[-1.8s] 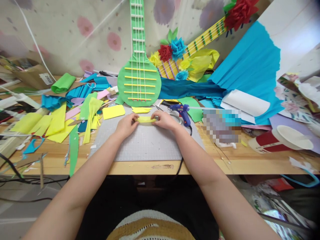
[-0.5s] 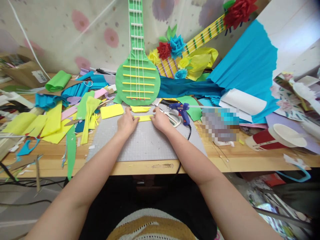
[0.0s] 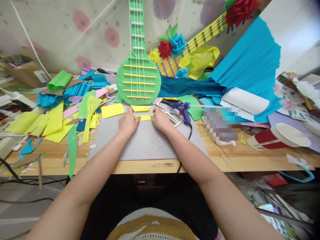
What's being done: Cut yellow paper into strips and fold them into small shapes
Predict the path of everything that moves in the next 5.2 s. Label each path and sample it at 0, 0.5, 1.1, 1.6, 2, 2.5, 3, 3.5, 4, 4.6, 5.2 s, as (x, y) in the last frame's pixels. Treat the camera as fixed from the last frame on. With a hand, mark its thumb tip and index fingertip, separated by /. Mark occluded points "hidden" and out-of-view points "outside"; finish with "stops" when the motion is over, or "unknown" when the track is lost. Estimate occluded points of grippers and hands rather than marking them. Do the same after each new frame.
left hand: (139, 117)/(134, 111) (141, 117)/(142, 117) (145, 118)/(142, 116) (146, 119)/(142, 116) (139, 119)/(135, 115) (143, 118)/(141, 116) (142, 118)/(140, 116) (140, 120)/(138, 116) (142, 122)/(140, 118) (143, 117)/(137, 115) (142, 117)/(137, 112)
right hand: (153, 116)/(153, 112) (153, 115)/(151, 114) (152, 118)/(152, 114) (150, 116)/(149, 113) (151, 115)/(149, 113) (150, 117)/(149, 114) (156, 116)/(151, 111) (153, 116)/(148, 112) (150, 117)/(147, 115) (151, 117)/(144, 109) (150, 116)/(147, 117)

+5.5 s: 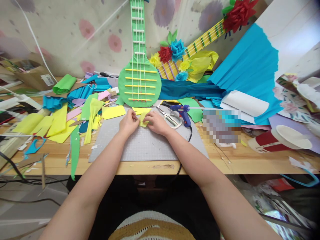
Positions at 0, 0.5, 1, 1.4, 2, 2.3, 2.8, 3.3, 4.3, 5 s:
left hand: (139, 120)/(136, 115) (139, 123)/(140, 122) (139, 124)/(140, 123) (139, 124)/(140, 123) (142, 123)/(142, 121) (144, 122)/(143, 122) (146, 122)/(143, 122) (142, 124)/(142, 121) (149, 128)/(149, 129) (144, 122)/(143, 116)
right hand: (148, 123)/(144, 123) (146, 123)/(145, 125) (146, 122)/(147, 124) (145, 122)/(147, 123) (146, 122)/(147, 122) (146, 122)/(147, 122) (150, 121)/(148, 118) (148, 122)/(148, 118) (154, 121)/(147, 123) (153, 122)/(149, 119)

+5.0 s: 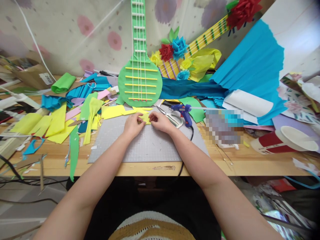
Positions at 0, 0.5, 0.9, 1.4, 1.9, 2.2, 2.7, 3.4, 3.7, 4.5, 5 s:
left hand: (144, 122)/(143, 116) (144, 122)/(143, 115) (143, 121)/(143, 116) (144, 121)/(145, 121) (144, 122)/(145, 122) (147, 123)/(144, 122) (138, 123)/(141, 122) (139, 124)/(144, 122) (140, 123)/(143, 121) (143, 124)/(144, 119) (143, 123)/(144, 120)

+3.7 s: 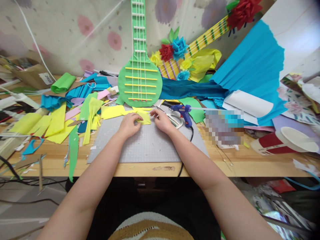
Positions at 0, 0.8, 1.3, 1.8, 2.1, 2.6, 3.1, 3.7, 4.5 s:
left hand: (140, 123)/(143, 121) (143, 125)/(144, 119) (143, 123)/(144, 121) (143, 123)/(144, 121) (143, 123)/(144, 122) (145, 124)/(145, 123) (147, 125)/(146, 122) (147, 126)/(146, 123) (145, 124)/(146, 123)
right hand: (157, 120)/(149, 115) (149, 122)/(144, 116) (150, 122)/(144, 116) (150, 121)/(145, 118) (149, 121)/(146, 120) (148, 121)/(145, 121) (149, 121)/(146, 121) (150, 121)/(148, 116) (149, 124)/(147, 122)

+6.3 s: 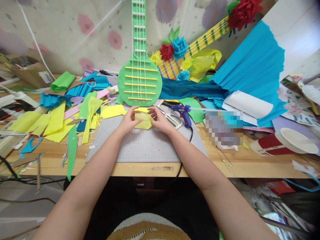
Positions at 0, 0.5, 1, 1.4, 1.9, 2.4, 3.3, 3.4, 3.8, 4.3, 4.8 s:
left hand: (140, 119)/(138, 107) (138, 117)/(134, 112) (140, 123)/(142, 121) (138, 125)/(142, 114) (139, 125)/(141, 116) (140, 122)/(141, 117) (142, 121)/(142, 121) (142, 120)/(141, 121) (143, 121)/(142, 121) (145, 121)/(142, 121) (132, 122)/(138, 117)
right hand: (153, 121)/(148, 110) (147, 121)/(141, 118) (152, 120)/(147, 119) (145, 124)/(145, 124) (146, 121)/(145, 117) (145, 120)/(146, 116) (145, 121)/(146, 120) (145, 121)/(146, 119) (149, 122)/(147, 119) stops

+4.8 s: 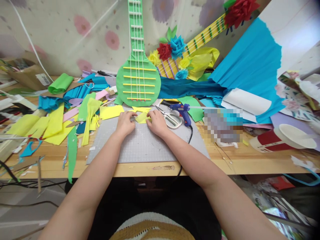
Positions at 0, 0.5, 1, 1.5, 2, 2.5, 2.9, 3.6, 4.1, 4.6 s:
small folded yellow paper: (142, 118) (146, 121) (147, 122) (145, 123) (141, 121) stops
left hand: (131, 123)/(137, 117) (140, 124)/(142, 124) (143, 127)/(145, 127) (143, 124)/(144, 124) (136, 118)/(136, 116) (142, 124)/(140, 123) (144, 125)/(141, 123) (145, 124)/(144, 124) stops
right hand: (148, 120)/(147, 117) (155, 118)/(148, 118) (151, 121)/(148, 119) (148, 120)/(145, 119) (147, 121)/(146, 120) stops

